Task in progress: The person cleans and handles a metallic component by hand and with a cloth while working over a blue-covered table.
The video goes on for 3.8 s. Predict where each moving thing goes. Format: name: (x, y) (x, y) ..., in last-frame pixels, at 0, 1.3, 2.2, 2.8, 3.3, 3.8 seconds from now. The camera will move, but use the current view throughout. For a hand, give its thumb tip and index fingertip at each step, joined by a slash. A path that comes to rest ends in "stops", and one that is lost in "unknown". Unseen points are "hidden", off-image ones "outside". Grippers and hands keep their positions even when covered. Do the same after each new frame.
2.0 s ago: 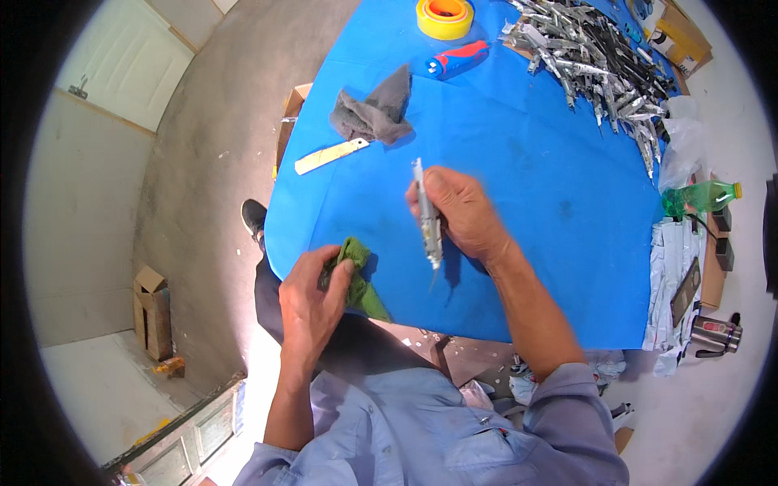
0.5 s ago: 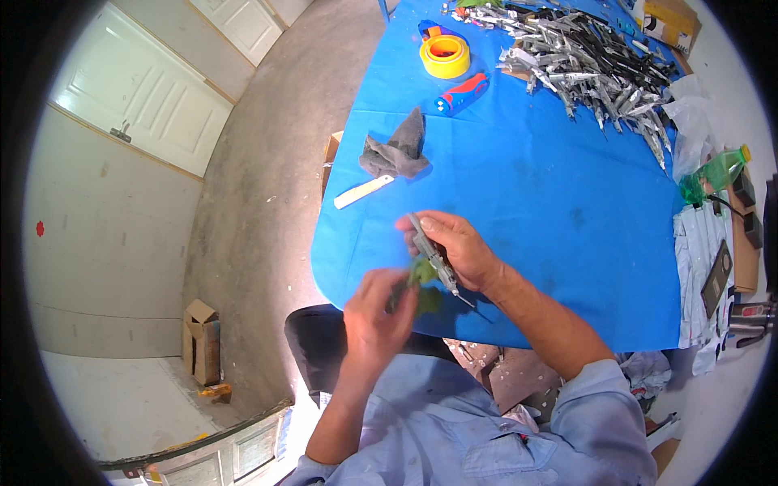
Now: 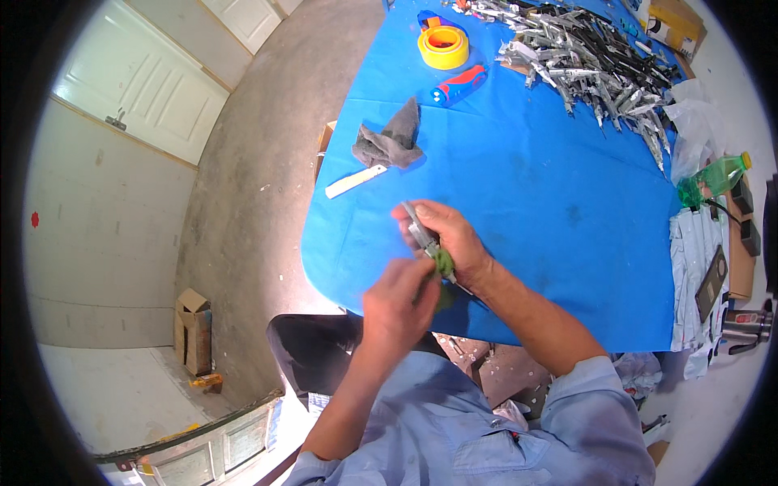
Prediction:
slim silver metal component: (430, 245) (436, 240) (443, 241) (447, 253) (445, 246) (439, 253)
green cloth: (440, 272) (423, 260) (433, 248) (452, 286) (448, 260) (426, 242)
left hand: (430, 278)/(431, 264) (412, 258)/(408, 248) (423, 248)/(417, 236) (442, 287)/(438, 275) (437, 274)/(435, 259) (415, 250)/(413, 234)
right hand: (418, 206)/(396, 213) (422, 202)/(398, 200) (432, 194)/(407, 198) (433, 199)/(399, 214) (438, 194)/(403, 207) (423, 202)/(393, 217)

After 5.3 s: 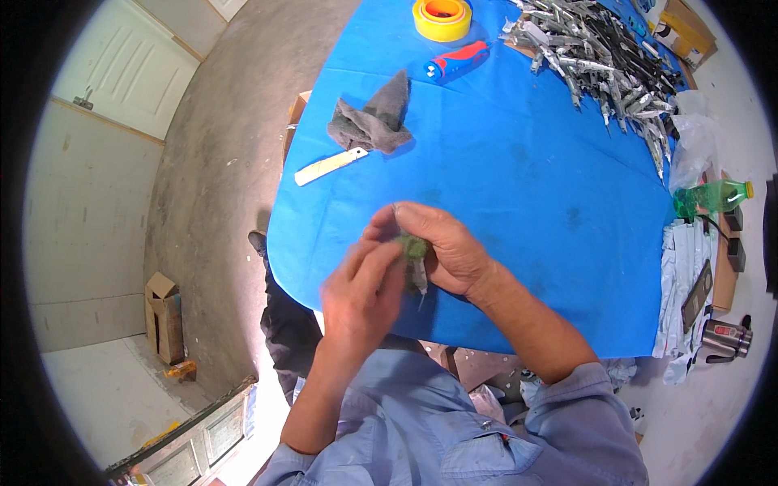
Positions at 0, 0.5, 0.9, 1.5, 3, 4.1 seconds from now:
slim silver metal component: (416, 264) (418, 257) (424, 263) (422, 256) (419, 249) (409, 243)
green cloth: (411, 250) (399, 264) (391, 259) (425, 296) (432, 284) (410, 257)
left hand: (400, 260)/(399, 245) (407, 276)/(418, 259) (410, 254)/(418, 237) (411, 304)/(420, 290) (408, 300)/(415, 287) (392, 269)/(394, 254)
right hand: (403, 205)/(376, 222) (405, 207)/(384, 218) (411, 205)/(394, 212) (404, 202)/(391, 209) (407, 200)/(389, 205) (409, 210)/(381, 202)

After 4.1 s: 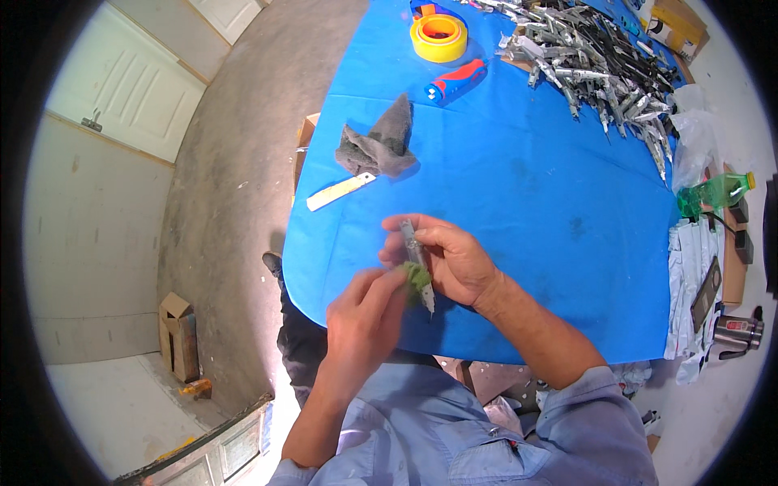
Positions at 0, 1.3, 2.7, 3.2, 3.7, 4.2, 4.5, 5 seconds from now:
slim silver metal component: (417, 262) (412, 259) (412, 286) (409, 279) (414, 290) (408, 280) (415, 261) (416, 261)
green cloth: (415, 279) (366, 302) (366, 302) (366, 302) (366, 302) (366, 302) (365, 297) (377, 288)
left hand: (401, 288)/(403, 274) (361, 285)/(358, 262) (388, 282)/(388, 269) (377, 284)/(375, 264) (387, 286)/(389, 266) (378, 287)/(373, 263) (377, 296)/(366, 273) (376, 302)/(367, 282)
right hand: (415, 231)/(389, 224) (403, 254)/(386, 209) (403, 280)/(371, 233) (401, 276)/(373, 231) (402, 286)/(369, 238) (401, 278)/(370, 234) (404, 258)/(386, 217) (406, 238)/(396, 213)

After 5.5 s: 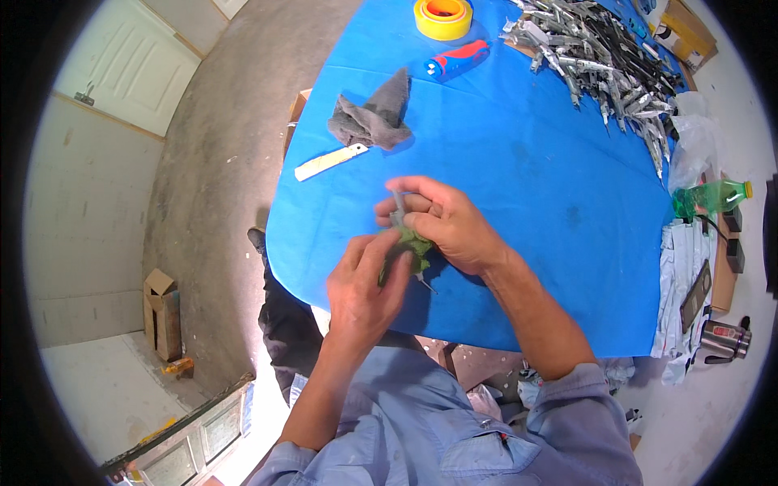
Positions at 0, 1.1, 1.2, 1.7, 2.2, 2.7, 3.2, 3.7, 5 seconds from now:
slim silver metal component: (407, 233) (406, 235) (405, 233) (403, 234) (407, 232) (403, 236) (402, 235) (398, 250) (393, 251)
green cloth: (411, 247) (407, 239) (420, 248) (402, 247) (415, 251) (391, 246) (402, 246) (377, 231) (386, 265)
left hand: (403, 256)/(398, 234) (397, 250)/(398, 236) (405, 260)/(407, 248) (388, 257)/(389, 241) (401, 264)/(407, 251) (381, 256)/(380, 239) (389, 259)/(390, 245) (372, 242)/(372, 226) (377, 272)/(378, 257)
right hand: (407, 216)/(389, 191) (401, 219)/(388, 186) (401, 218)/(388, 187) (397, 219)/(386, 188) (402, 217)/(386, 188) (398, 223)/(379, 195) (396, 228)/(380, 195) (393, 237)/(379, 201) (395, 240)/(376, 215)

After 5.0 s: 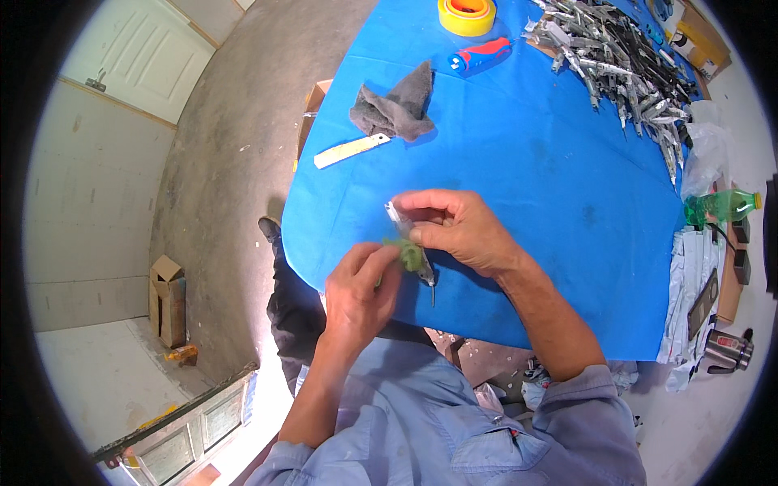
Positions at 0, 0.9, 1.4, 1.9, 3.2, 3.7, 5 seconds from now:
slim silver metal component: (411, 243) (409, 244) (410, 236) (421, 240) (421, 245) (402, 228) (406, 237)
green cloth: (407, 255) (410, 258) (408, 248) (417, 244) (418, 258) (396, 232) (414, 234)
left hand: (392, 264)/(395, 249) (396, 264)/(396, 253) (406, 257)/(402, 245) (412, 249)/(408, 238) (404, 261)/(407, 251) (388, 243)/(388, 234) (406, 237)/(401, 226)
right hand: (413, 232)/(395, 206) (416, 233)/(400, 203) (433, 227)/(427, 202) (429, 283)/(439, 265) (447, 275)/(443, 263) (420, 276)/(426, 261) (426, 279)/(432, 275)

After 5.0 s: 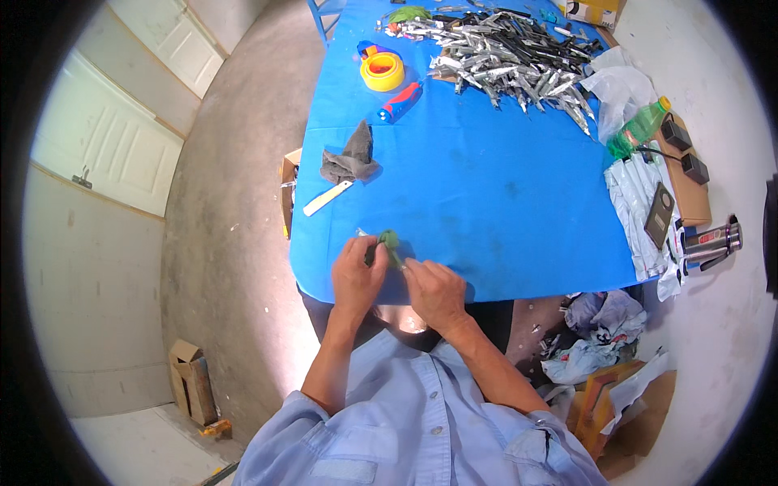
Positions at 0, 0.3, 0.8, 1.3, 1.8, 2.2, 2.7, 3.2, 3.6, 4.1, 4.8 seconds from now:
slim silver metal component: (382, 247) (379, 244) (380, 240) (384, 243) (392, 242) (391, 241) (394, 243) (397, 237) (397, 237) (399, 235) (435, 267)
green cloth: (387, 243) (376, 241) (395, 245) (389, 249) (381, 221) (404, 256) (384, 220) (400, 236) (396, 237) (388, 226) (440, 298)
left hand: (381, 247)/(375, 240) (372, 243)/(366, 237) (388, 249)/(383, 242) (383, 255)/(378, 246) (375, 229)/(369, 224) (397, 260)/(392, 252) (378, 225)/(372, 221) (392, 242)/(388, 235) (390, 242)/(384, 239) (381, 227)/(377, 223) (429, 302)/(426, 294)
right hand: (405, 274)/(409, 269) (406, 272)/(410, 272) (412, 271)/(412, 272) (411, 272)/(413, 272) (412, 271)/(414, 272) (414, 274)/(417, 276) (414, 271)/(414, 272) (415, 272)/(416, 276) (415, 271)/(416, 274) (418, 265)/(419, 266) (450, 305)/(442, 305)

